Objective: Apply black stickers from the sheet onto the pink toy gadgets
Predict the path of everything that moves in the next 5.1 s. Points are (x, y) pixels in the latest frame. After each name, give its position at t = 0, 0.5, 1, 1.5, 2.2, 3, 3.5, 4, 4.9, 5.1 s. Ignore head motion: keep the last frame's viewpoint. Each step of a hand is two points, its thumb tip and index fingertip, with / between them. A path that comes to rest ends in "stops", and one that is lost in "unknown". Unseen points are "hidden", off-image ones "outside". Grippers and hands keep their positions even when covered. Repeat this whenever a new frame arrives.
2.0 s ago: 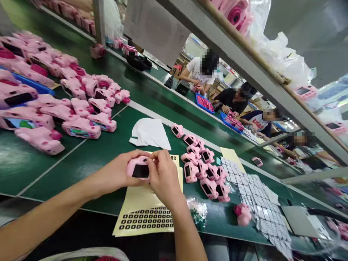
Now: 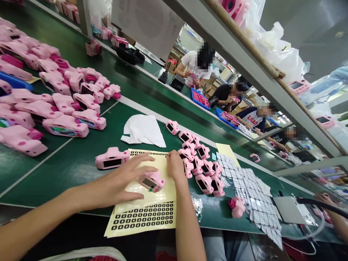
pink toy camera: (112, 159) (112, 159) (112, 159) (112, 159) (112, 159) (112, 159) (112, 159) (112, 159) (136, 171) (142, 181)
pink toy camera: (152, 181) (152, 179) (148, 184) (148, 182) (145, 180) (139, 188) (139, 185) (160, 206) (220, 189) (220, 189)
left hand: (140, 191)/(155, 172) (153, 188)/(161, 167) (149, 193)/(162, 172) (152, 190)/(161, 168) (154, 167)/(159, 167) (143, 161)/(151, 176) (142, 157)/(152, 173) (162, 184)/(170, 184) (143, 180)/(143, 161) (146, 189)/(153, 170)
right hand: (171, 157)/(167, 158) (170, 166)/(168, 167) (159, 176)/(156, 177) (156, 187)/(151, 173) (156, 194)/(153, 185) unknown

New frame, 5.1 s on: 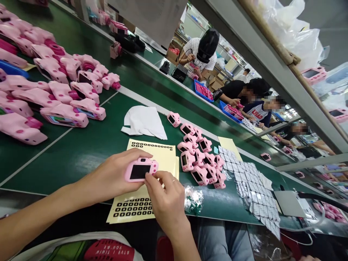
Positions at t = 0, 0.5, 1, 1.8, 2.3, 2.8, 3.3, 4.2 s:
pink toy camera: (141, 170) (141, 175) (137, 183) (169, 198) (216, 196) (198, 178) (212, 192) (212, 192)
pink toy camera: (64, 116) (64, 116) (64, 116) (64, 116) (64, 116) (74, 126) (74, 151) (112, 173)
pink toy camera: (89, 109) (89, 109) (89, 109) (89, 109) (89, 109) (89, 109) (80, 113) (156, 166)
left hand: (145, 178)/(152, 160) (149, 184)/(153, 166) (141, 198)/(150, 173) (173, 208)/(188, 188) (115, 142)/(121, 126) (91, 131)/(92, 116) (88, 150)/(104, 143) (130, 163)/(138, 164)
right hand: (150, 182)/(145, 174) (149, 188)/(144, 187) (196, 189)/(193, 188) (181, 206)/(182, 189) (219, 206)/(222, 198) (190, 182)/(192, 174) (90, 118)/(87, 107) (165, 166)/(164, 165)

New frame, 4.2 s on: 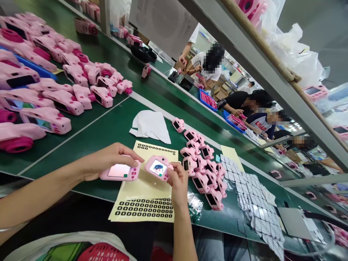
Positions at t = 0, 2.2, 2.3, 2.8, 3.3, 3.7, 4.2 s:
pink toy camera: (120, 170) (114, 152) (113, 153) (111, 154) (109, 155) (109, 158) (116, 169)
pink toy camera: (159, 168) (144, 164) (144, 164) (144, 164) (144, 164) (144, 164) hidden
left hand: (137, 163)/(144, 164) (125, 165)/(122, 145) (125, 164)/(123, 145) (123, 164)/(123, 145) (119, 166)/(121, 146) (119, 169)/(124, 147) (127, 181)/(135, 156)

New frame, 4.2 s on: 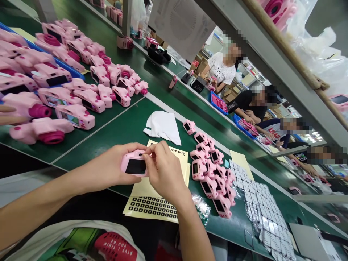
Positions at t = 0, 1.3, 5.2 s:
pink toy camera: (136, 165) (139, 165) (237, 195)
left hand: (144, 177)/(150, 154) (151, 153)/(155, 156) (162, 170)/(167, 156)
right hand: (146, 155)/(144, 157) (147, 177)/(143, 176) unknown

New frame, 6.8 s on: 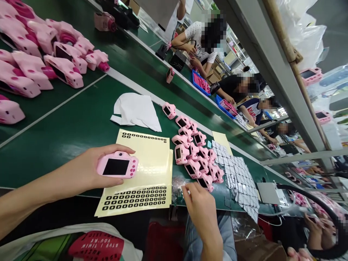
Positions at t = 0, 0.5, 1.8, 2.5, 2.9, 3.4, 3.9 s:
pink toy camera: (117, 166) (121, 159) (127, 168) (131, 172) (137, 175) (150, 185) hidden
left hand: (123, 176)/(132, 155) (127, 170)/(134, 153) (136, 175)/(143, 155) (139, 178)/(150, 158) (146, 174)/(153, 159) (154, 168)/(161, 162) unknown
right hand: (184, 185)/(181, 190) (169, 143)/(165, 143) (139, 158)/(137, 159) (143, 162)/(140, 165) (149, 161)/(149, 165) (162, 180)/(161, 174) unknown

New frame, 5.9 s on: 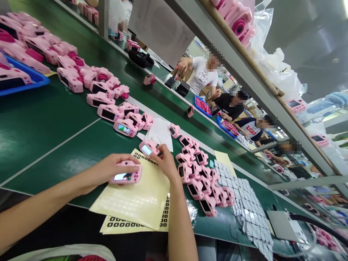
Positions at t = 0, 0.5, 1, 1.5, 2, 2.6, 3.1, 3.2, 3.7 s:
pink toy camera: (126, 173) (122, 173) (118, 175) (117, 173) (115, 172) (115, 169) (117, 190) (118, 191) (126, 182)
pink toy camera: (149, 149) (156, 166) (154, 172) (152, 172) (151, 170) (163, 155) (161, 152) stops
left hand: (144, 167)/(140, 167) (139, 168)/(137, 166) (137, 170)/(134, 167) (135, 169)/(132, 167) (132, 170)/(130, 166) (131, 163)/(130, 160) unknown
right hand: (152, 155)/(155, 151) (164, 167)/(164, 162) (163, 172)/(162, 168) (160, 172)/(160, 169) (159, 170)/(159, 168) (167, 159)/(168, 154) (153, 166)/(151, 166) stops

